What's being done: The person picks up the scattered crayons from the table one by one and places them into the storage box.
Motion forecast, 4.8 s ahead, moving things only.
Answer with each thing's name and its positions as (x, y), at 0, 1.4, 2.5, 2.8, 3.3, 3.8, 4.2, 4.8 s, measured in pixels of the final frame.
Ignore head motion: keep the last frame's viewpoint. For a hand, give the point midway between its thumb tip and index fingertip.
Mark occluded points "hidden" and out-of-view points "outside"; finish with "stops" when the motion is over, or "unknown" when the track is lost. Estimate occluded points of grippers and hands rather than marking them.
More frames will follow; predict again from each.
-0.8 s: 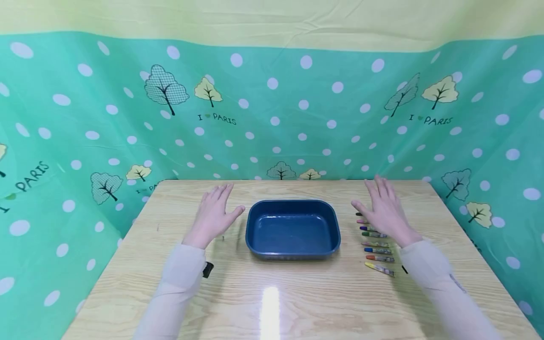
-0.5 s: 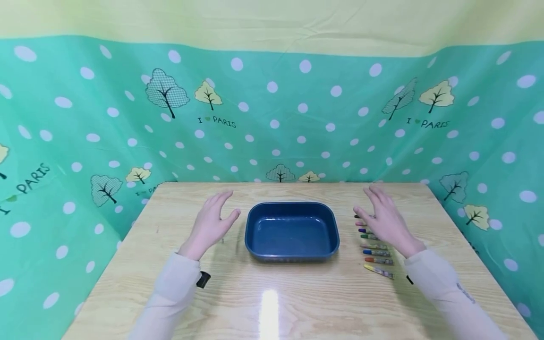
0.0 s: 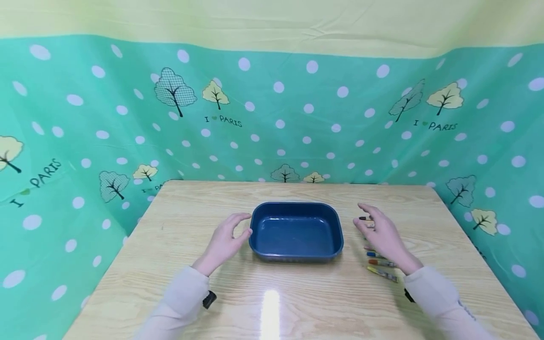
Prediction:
black crayon: (368, 218) (368, 218) (368, 218) (368, 218) (369, 216) (369, 215) (370, 215) (360, 202)
right hand: (355, 212) (355, 222) (370, 213) (373, 213) (368, 217) (369, 219) (370, 217) (359, 205)

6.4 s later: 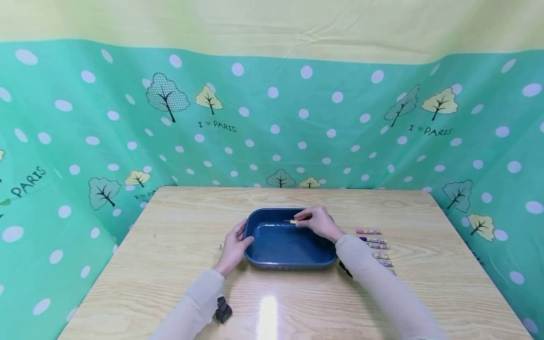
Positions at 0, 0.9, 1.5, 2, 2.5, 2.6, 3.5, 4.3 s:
right hand: (292, 223) (292, 226) (291, 224) (291, 216) (319, 212) (327, 214) (364, 228) (366, 232)

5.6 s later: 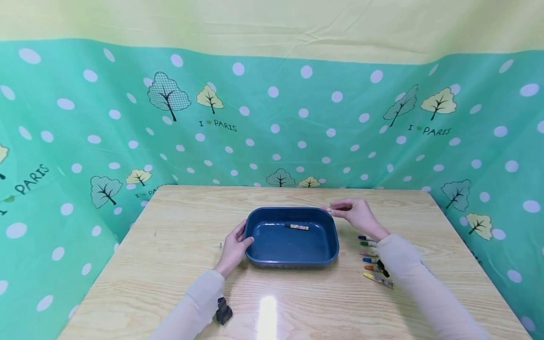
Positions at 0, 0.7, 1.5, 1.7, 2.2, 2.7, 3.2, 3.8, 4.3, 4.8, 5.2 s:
pink crayon: (331, 210) (306, 217) (295, 222) (296, 223) (296, 228) stops
right hand: (328, 209) (304, 217) (291, 222) (292, 223) (292, 228) (292, 227) (291, 225) (292, 219) (316, 213) (340, 216) (359, 223)

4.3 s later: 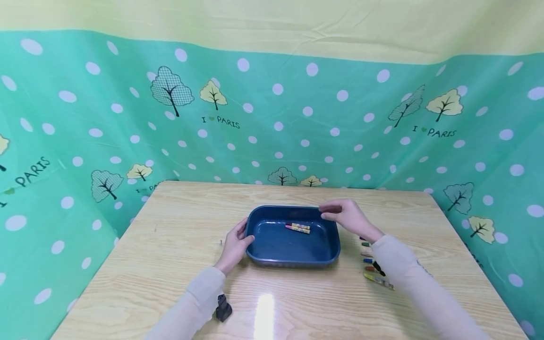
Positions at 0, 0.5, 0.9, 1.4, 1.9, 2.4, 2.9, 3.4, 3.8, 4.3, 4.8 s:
purple crayon: (373, 239) (373, 239) (373, 239) (373, 239) (371, 239) (371, 238) (369, 230) (357, 219) (341, 215) (322, 217) (309, 223)
right hand: (318, 212) (343, 216) (361, 223) (370, 234) (369, 239) (368, 239) (367, 232) (354, 220) (338, 215) (318, 219) (305, 223)

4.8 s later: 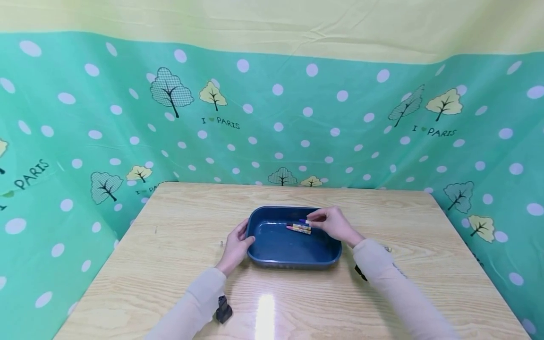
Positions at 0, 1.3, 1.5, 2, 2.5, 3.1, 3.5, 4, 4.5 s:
purple crayon: (310, 223) (298, 232) (298, 242) stops
right hand: (306, 223) (293, 231) (292, 230) (292, 228) (292, 227) (325, 222) (358, 226) (373, 239) (373, 246)

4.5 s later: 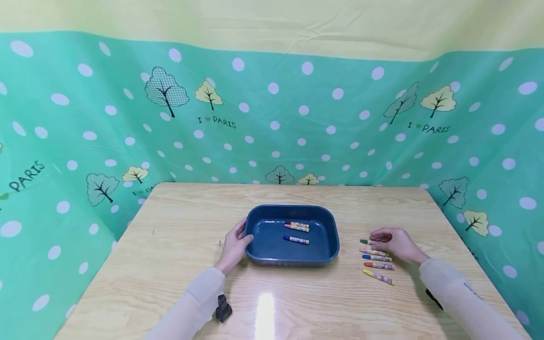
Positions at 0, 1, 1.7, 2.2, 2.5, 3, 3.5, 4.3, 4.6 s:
green crayon: (371, 243) (367, 229) (332, 213) (307, 219) (301, 221) (297, 227) (296, 230) stops
right hand: (370, 242) (365, 230) (329, 212) (305, 220) (298, 221) (293, 229) (293, 227) (299, 222) (317, 220)

